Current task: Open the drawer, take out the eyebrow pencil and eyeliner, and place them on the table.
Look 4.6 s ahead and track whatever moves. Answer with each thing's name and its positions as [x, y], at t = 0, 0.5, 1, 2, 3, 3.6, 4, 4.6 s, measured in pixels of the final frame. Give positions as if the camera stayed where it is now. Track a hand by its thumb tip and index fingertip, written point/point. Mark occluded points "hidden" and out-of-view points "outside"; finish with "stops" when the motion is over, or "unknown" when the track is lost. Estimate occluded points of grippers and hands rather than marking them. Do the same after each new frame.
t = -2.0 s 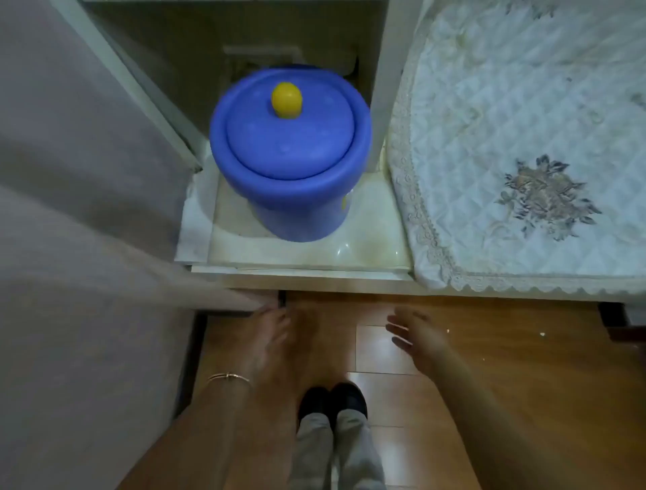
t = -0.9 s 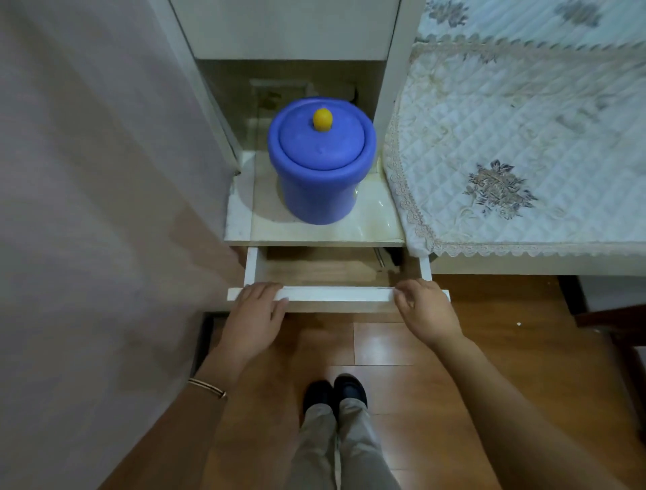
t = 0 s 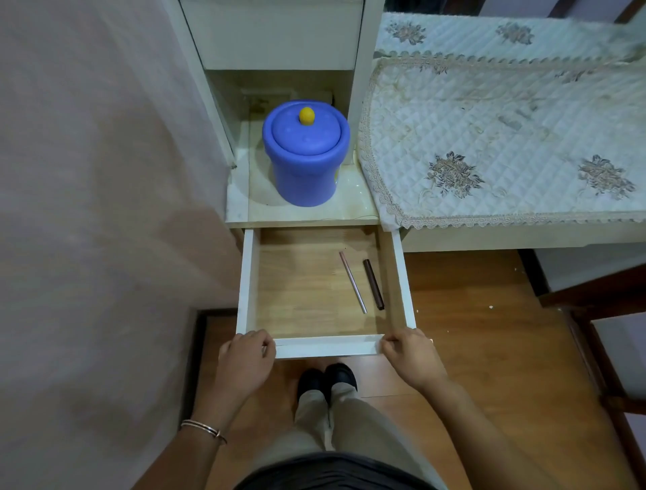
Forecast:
small white drawer with wooden bottom: [325, 295] [321, 294] [321, 294] [321, 294] [321, 294] [327, 295] [326, 283] [315, 248]
silver eyebrow pencil: [353, 283] [353, 283] [348, 279] [399, 153] [411, 159] stops
black eyeliner: [373, 284] [373, 284] [367, 274] [428, 167] [443, 158] stops
left hand: [267, 339]/[271, 348] [337, 298]/[339, 302] [355, 280]/[346, 287] [399, 155]/[397, 155] [367, 205]/[368, 206] [269, 367]/[264, 349] [264, 328]/[265, 327] [268, 241]/[259, 218]
right hand: [387, 339]/[385, 347] [392, 313]/[389, 319] [379, 280]/[374, 279] [427, 169]/[427, 161] [430, 204]/[428, 194] [374, 364]/[381, 351] [367, 327]/[378, 321] [357, 253]/[369, 213]

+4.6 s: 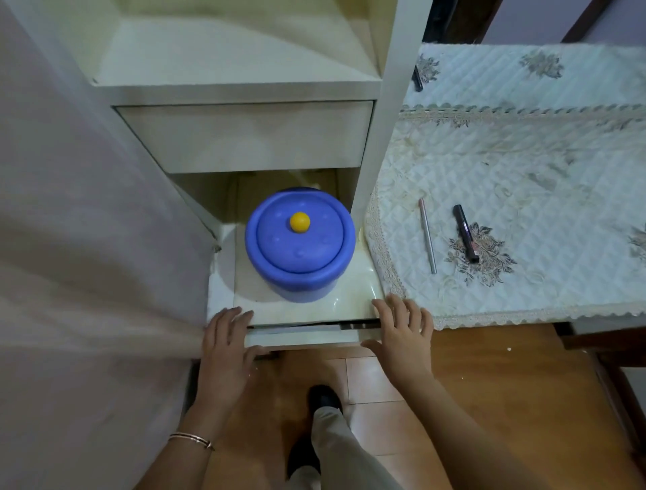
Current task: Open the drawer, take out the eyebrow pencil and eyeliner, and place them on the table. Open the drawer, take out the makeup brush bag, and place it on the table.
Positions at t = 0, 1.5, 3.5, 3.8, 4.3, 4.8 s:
wide white drawer: [548, 321] [548, 321] hidden [564, 341] [625, 362] outside
left hand: [258, 343]/[247, 315] outside [471, 336]/[471, 326] [488, 371]/[491, 362] [532, 368]/[512, 354] [554, 438]/[557, 454]
right hand: [364, 354]/[379, 307] outside [584, 328]/[579, 323] [605, 367]/[598, 358] outside outside

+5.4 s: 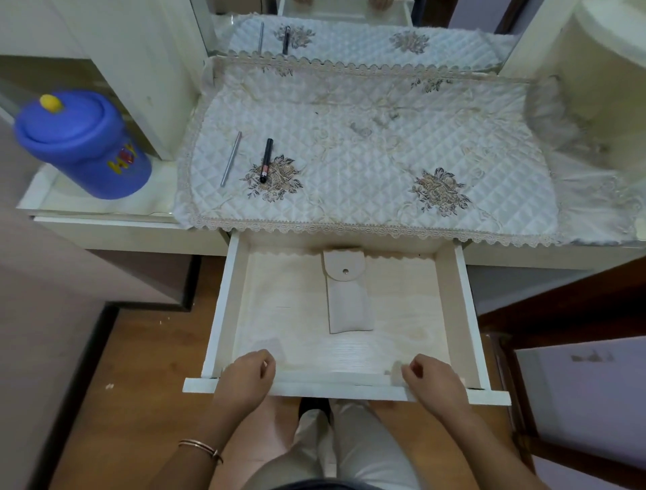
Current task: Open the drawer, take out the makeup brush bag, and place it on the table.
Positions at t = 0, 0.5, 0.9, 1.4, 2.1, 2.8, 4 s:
wide white drawer: [343, 321] [345, 305] [345, 305] [345, 305] [345, 305] [344, 316] [340, 244]
white makeup brush bag: [347, 291] [339, 274] [334, 279] [340, 154] [337, 164] stops
left hand: [270, 360]/[271, 372] [243, 356]/[235, 330] [246, 343]/[227, 318] [247, 332]/[217, 309] [246, 343]/[226, 318] [278, 384]/[277, 365] [287, 249]/[276, 215]
right hand: [405, 363]/[411, 381] [338, 303]/[367, 290] [340, 310]/[347, 296] [332, 161]/[353, 153] [337, 235]/[348, 204] [393, 396]/[400, 388] [392, 253]/[399, 219]

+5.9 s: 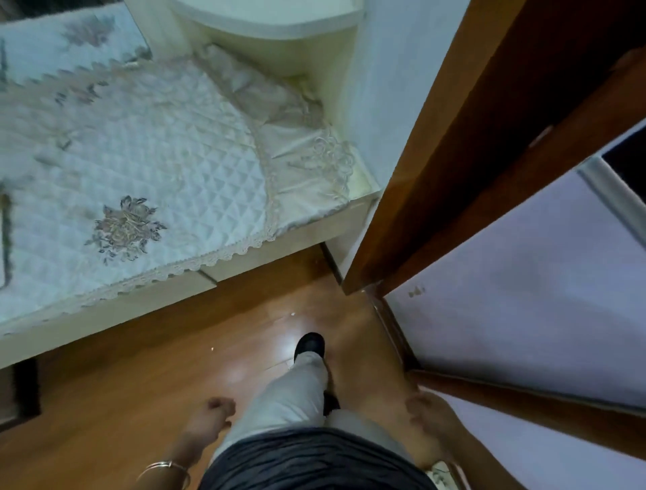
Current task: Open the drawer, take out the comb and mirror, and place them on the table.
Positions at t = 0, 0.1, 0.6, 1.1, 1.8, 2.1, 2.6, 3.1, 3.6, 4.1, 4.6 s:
small white drawer with wooden bottom: [288, 243] [288, 243] [288, 243] [293, 251] [299, 259] [302, 267] [304, 273] [315, 297] [317, 307] stops
white comb: hidden hidden hidden hidden hidden [271, 264] [271, 264] [271, 264] [283, 307] [284, 302] [216, 296]
yellow hand mirror: hidden hidden hidden hidden hidden [313, 243] [313, 243] [313, 243] [328, 274] [327, 274] [273, 283]
left hand: [232, 405]/[237, 407] [232, 380]/[235, 381] [248, 341]/[254, 342] [268, 300]/[272, 300] [261, 308]/[263, 293] [265, 316]/[273, 310] [264, 312]/[257, 308] [279, 361]/[277, 374] [302, 315]/[277, 316] [294, 316]/[284, 315] [220, 309]/[210, 303]

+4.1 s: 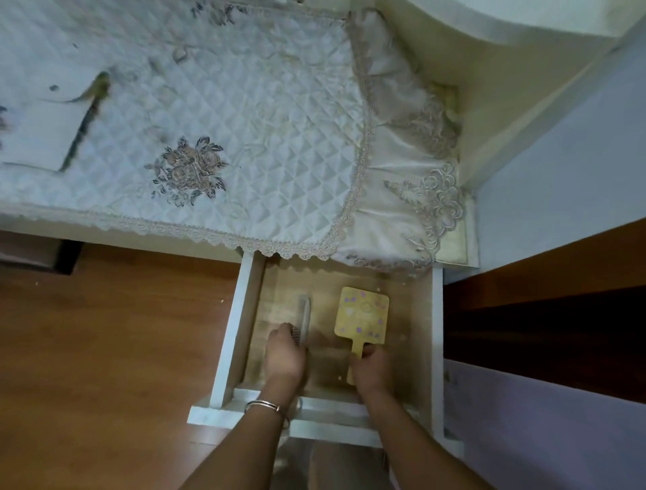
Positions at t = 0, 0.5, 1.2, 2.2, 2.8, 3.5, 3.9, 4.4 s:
small white drawer with wooden bottom: [331, 352] [331, 352] [331, 352] [337, 330] [336, 286] [339, 267] [347, 257] [347, 257]
white comb: [302, 321] [235, 289] [196, 155] [190, 158] stops
yellow hand mirror: [361, 321] [298, 313] [272, 144] stops
left hand: [303, 344]/[294, 335] [229, 310]/[224, 296] [189, 170]/[174, 152] [251, 430]/[250, 415] [276, 275]/[272, 249] [270, 268]/[276, 232] [207, 446]/[207, 440] outside
right hand: [349, 354]/[351, 356] [318, 355]/[323, 357] [272, 175]/[279, 163] [386, 447]/[390, 435] [387, 305]/[413, 249] [394, 275]/[407, 241] [357, 379]/[356, 358] [240, 350]/[242, 350]

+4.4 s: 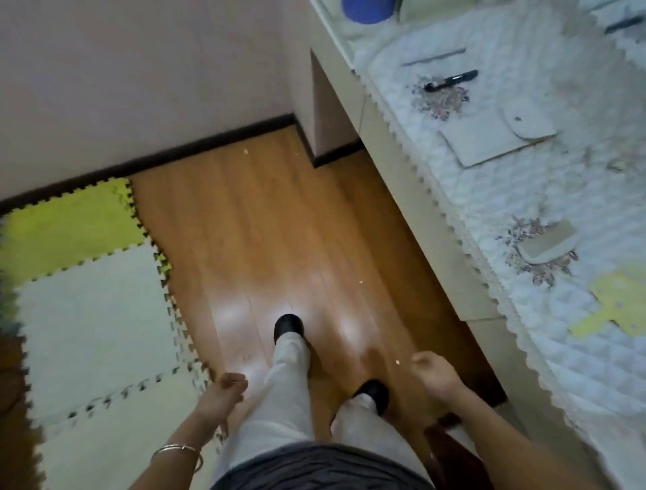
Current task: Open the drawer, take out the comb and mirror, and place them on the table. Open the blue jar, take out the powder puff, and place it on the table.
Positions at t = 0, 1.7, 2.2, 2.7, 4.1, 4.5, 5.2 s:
blue jar lid with yellow knob: hidden outside outside outside [373, 12] outside outside

